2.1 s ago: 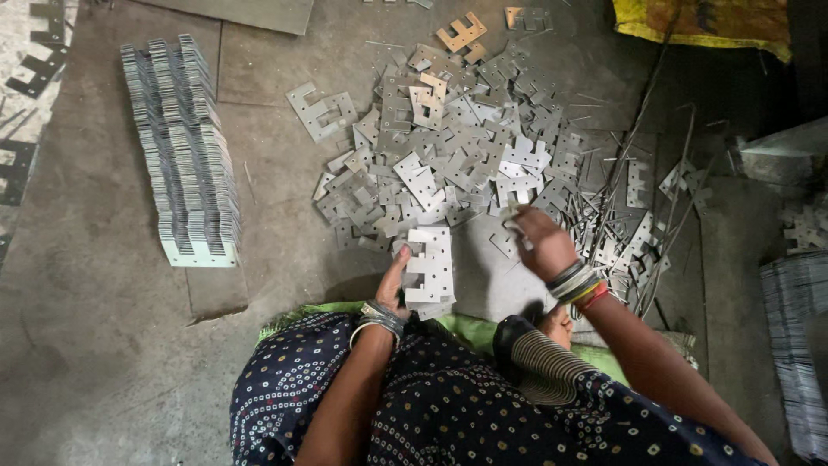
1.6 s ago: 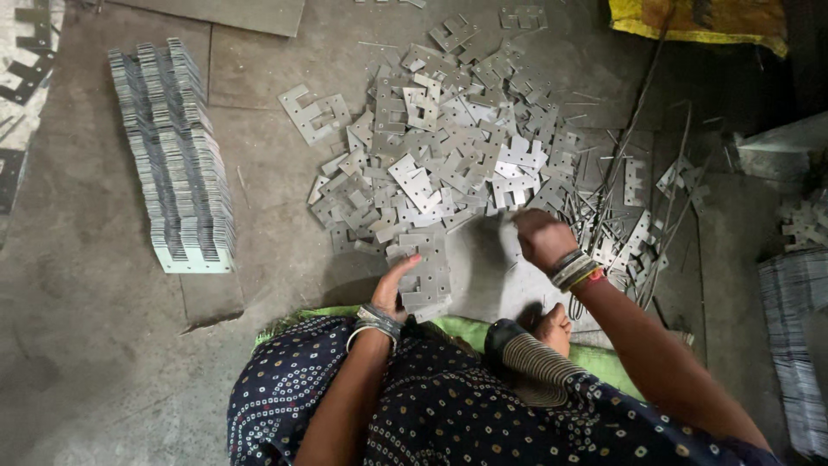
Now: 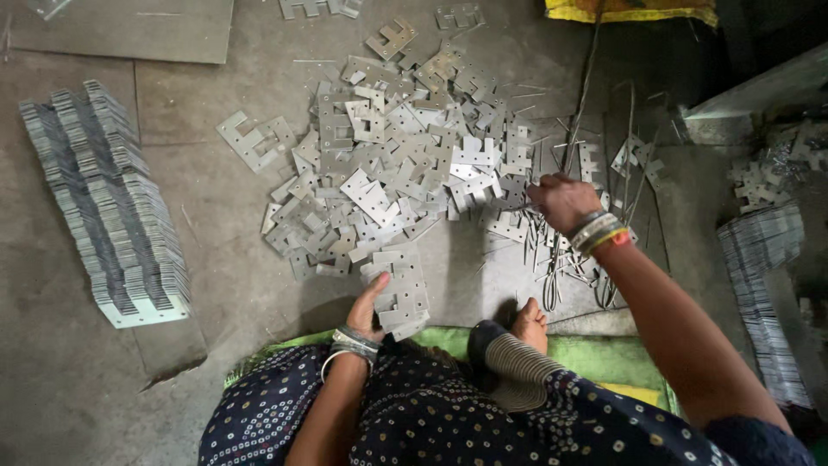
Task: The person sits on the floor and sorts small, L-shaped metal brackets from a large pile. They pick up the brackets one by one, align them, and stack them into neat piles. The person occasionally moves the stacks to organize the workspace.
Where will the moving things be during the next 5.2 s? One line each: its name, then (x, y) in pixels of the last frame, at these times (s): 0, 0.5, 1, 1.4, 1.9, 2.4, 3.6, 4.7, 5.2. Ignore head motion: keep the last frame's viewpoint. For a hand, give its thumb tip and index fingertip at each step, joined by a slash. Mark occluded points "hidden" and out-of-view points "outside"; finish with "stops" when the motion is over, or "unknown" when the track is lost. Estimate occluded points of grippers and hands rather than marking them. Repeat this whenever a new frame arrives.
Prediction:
stack of E-shaped metal plates: (400, 290) (401, 291) (397, 285) (402, 286) (394, 287) (393, 285) (429, 290) (445, 283) (446, 285)
E-shaped metal plate: hidden hidden hidden (540, 230) (556, 223) hidden hidden hidden hidden
left hand: (383, 278)/(396, 270) (385, 276)/(400, 271) (360, 270)/(389, 262) (384, 273)/(396, 268) (386, 279)/(389, 272) (379, 270)/(392, 261) (405, 259)/(403, 257) (394, 251)/(418, 230) (409, 258)/(421, 238)
right hand: (545, 203)/(535, 199) (512, 236)/(511, 221) (528, 240)/(525, 219) (553, 225)/(551, 217) (569, 238)/(578, 225) (426, 281)/(420, 257) (456, 299)/(457, 257) (453, 309)/(471, 248) (454, 307)/(471, 256)

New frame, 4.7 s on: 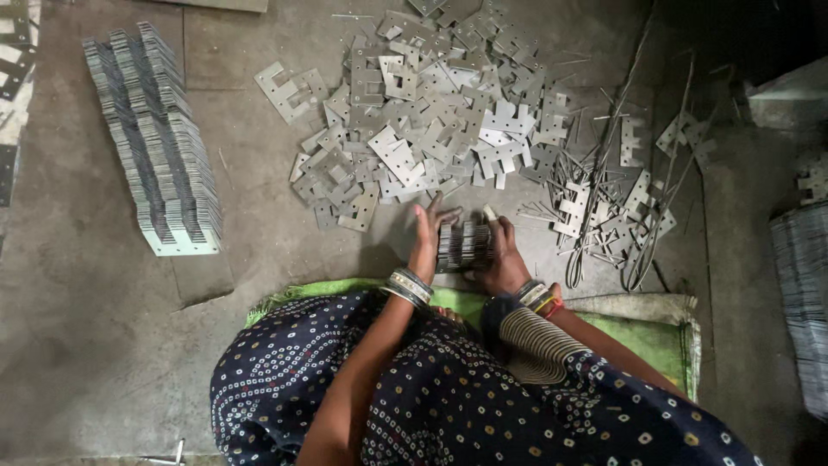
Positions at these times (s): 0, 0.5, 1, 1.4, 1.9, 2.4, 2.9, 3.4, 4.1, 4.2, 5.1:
stack of E-shaped metal plates: (463, 246) (464, 248) (468, 252) (455, 251) (457, 246) (363, 239) (173, 272) (184, 279) (182, 262) (189, 266) (183, 251)
left hand: (415, 207)/(441, 191) (430, 216)/(444, 200) (445, 271)/(446, 226) (445, 273)/(443, 220) (270, 248)/(247, 237) (191, 275)/(150, 283) (149, 292)/(146, 286) (120, 277)/(141, 254) (94, 250)/(129, 222) (115, 251)/(127, 229) (228, 226)/(215, 217)
right hand: (468, 274)/(493, 213) (470, 272)/(492, 222) (487, 276)/(491, 223) (475, 273)/(469, 230) (475, 269)/(477, 223) (392, 263)/(388, 213) (210, 291)/(200, 241) (224, 298)/(181, 240) (208, 289)/(211, 214) (218, 283)/(220, 213) (412, 232)/(402, 212)

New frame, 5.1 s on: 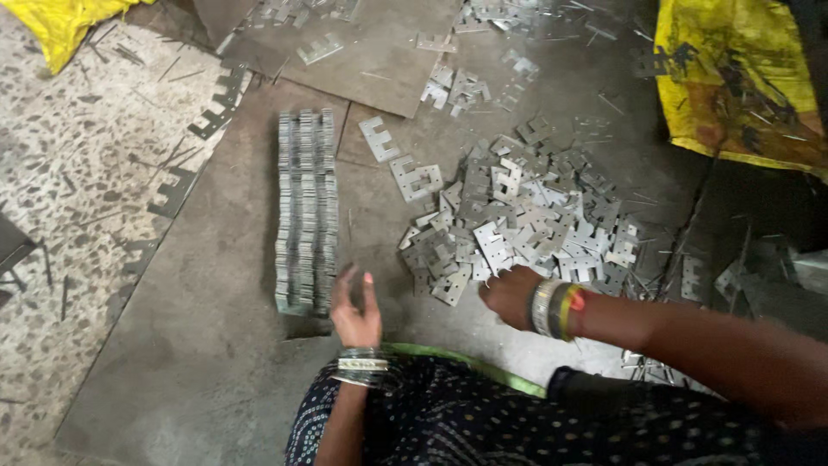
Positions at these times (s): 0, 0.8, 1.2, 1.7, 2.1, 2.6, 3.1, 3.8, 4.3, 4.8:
stack of E-shaped metal plates: hidden hidden hidden hidden hidden hidden (483, 277) (489, 288) (483, 292) (459, 294)
left hand: (366, 276)/(356, 267) (422, 285)/(415, 281) (441, 287)/(435, 286) (455, 291)/(448, 287) (451, 298)/(445, 293) (479, 270)/(482, 242) (453, 273)/(449, 261) (480, 284)/(489, 272) (483, 299)/(477, 291) (462, 292)/(457, 282)
right hand: (505, 314)/(498, 295) (493, 378)/(490, 349) (519, 377)/(500, 350) (524, 381)/(518, 356) (518, 382)/(515, 363) (522, 384)/(527, 366) (537, 390)/(533, 370) (542, 390)/(542, 367) (550, 348)/(548, 341) (522, 254)/(521, 235)

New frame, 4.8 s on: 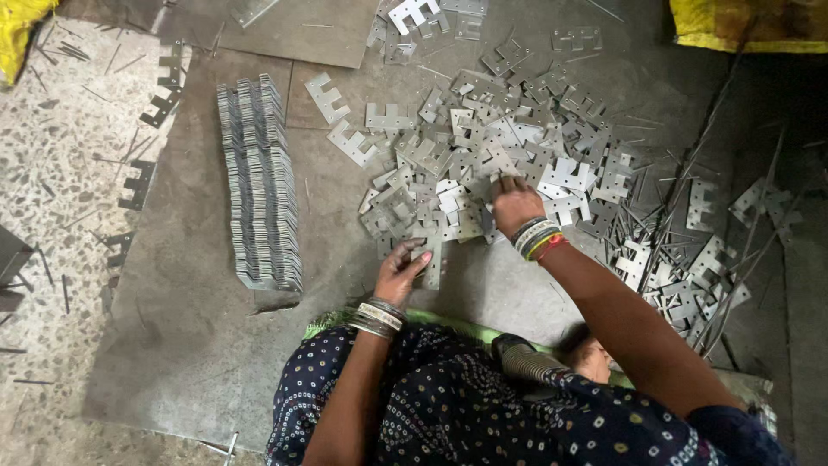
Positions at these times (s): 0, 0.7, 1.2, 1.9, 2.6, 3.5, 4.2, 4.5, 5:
stack of E-shaped metal plates: (426, 259) (432, 260) (418, 248) (438, 260) (418, 267) (420, 264) (419, 271) (435, 273) (433, 272)
left hand: (427, 257)/(424, 245) (411, 236)/(416, 242) (383, 230)/(421, 222) (405, 243)/(422, 242) (403, 250)/(415, 245) (386, 241)/(413, 240) (385, 240)/(421, 249) (401, 248)/(441, 255) (398, 246)/(439, 248)
right hand: (498, 204)/(495, 182) (491, 239)/(480, 214) (497, 237)/(490, 224) (470, 259)/(461, 244) (510, 221)/(517, 195) (492, 245)/(489, 231) (471, 253)/(471, 239) (506, 226)/(523, 197) (509, 228)/(506, 221)

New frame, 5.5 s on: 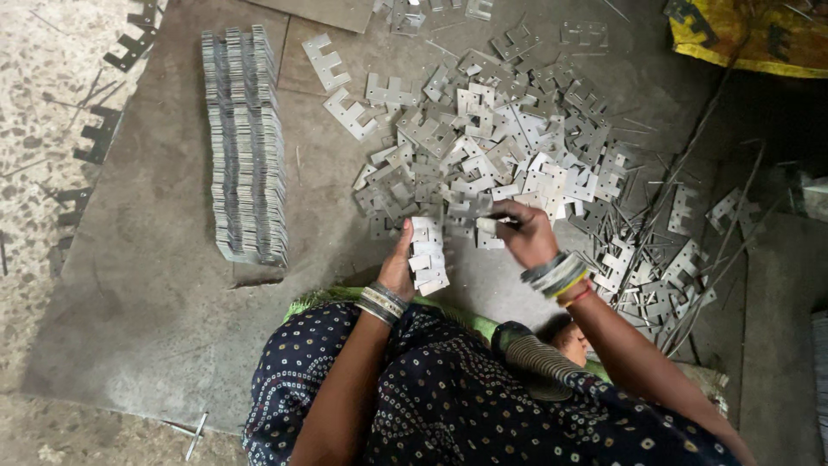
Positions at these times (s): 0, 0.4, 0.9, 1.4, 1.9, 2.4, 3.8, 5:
left hand: (404, 222)/(435, 229) (409, 219)/(439, 228) (413, 220)/(426, 218) (407, 215)/(432, 216) (408, 218)/(439, 217) (410, 218)/(443, 221) (390, 217)/(432, 219) (383, 220)/(427, 222)
right hand: (496, 228)/(487, 215) (489, 239)/(485, 225) (480, 260)/(470, 248) (473, 259)/(468, 250) (540, 224)/(555, 206) (509, 233)/(513, 219) (465, 231)/(474, 208) (478, 238)/(482, 218)

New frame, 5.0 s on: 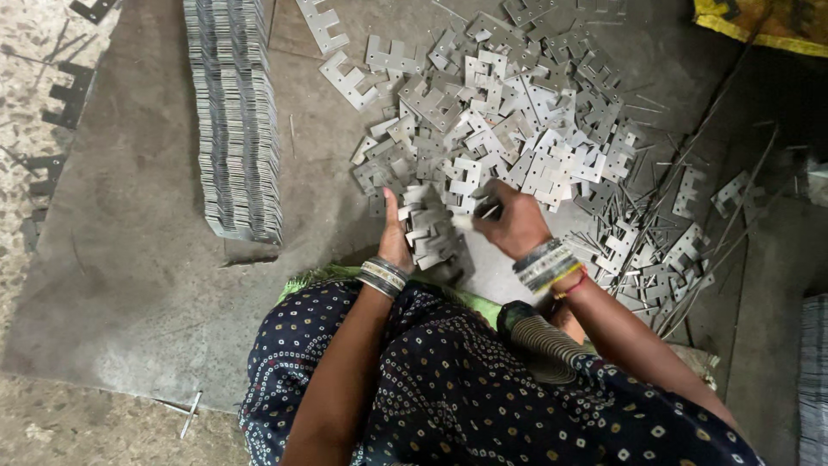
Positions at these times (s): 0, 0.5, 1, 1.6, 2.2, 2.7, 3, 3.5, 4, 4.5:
stack of E-shaped metal plates: (430, 229) (424, 230) (419, 230) (427, 229) (429, 227) (440, 236) (452, 235) stops
E-shaped metal plate: hidden (480, 269) (480, 269) (480, 269) (495, 230) hidden hidden hidden hidden hidden
left hand: (382, 199)/(428, 202) (395, 202)/(416, 212) (384, 197)/(430, 207) (392, 185)/(436, 203) (394, 198)/(436, 204) (408, 197)/(457, 209) (422, 197)/(467, 212) (418, 200)/(451, 209) stops
right hand: (481, 222)/(486, 200) (477, 193)/(494, 175) (475, 197)/(497, 171) (481, 230)/(481, 208) (506, 230)/(506, 213) (564, 190)/(581, 181) (571, 189)/(574, 178) (536, 199)/(561, 184) (546, 205)/(541, 195) (547, 182)/(534, 174)

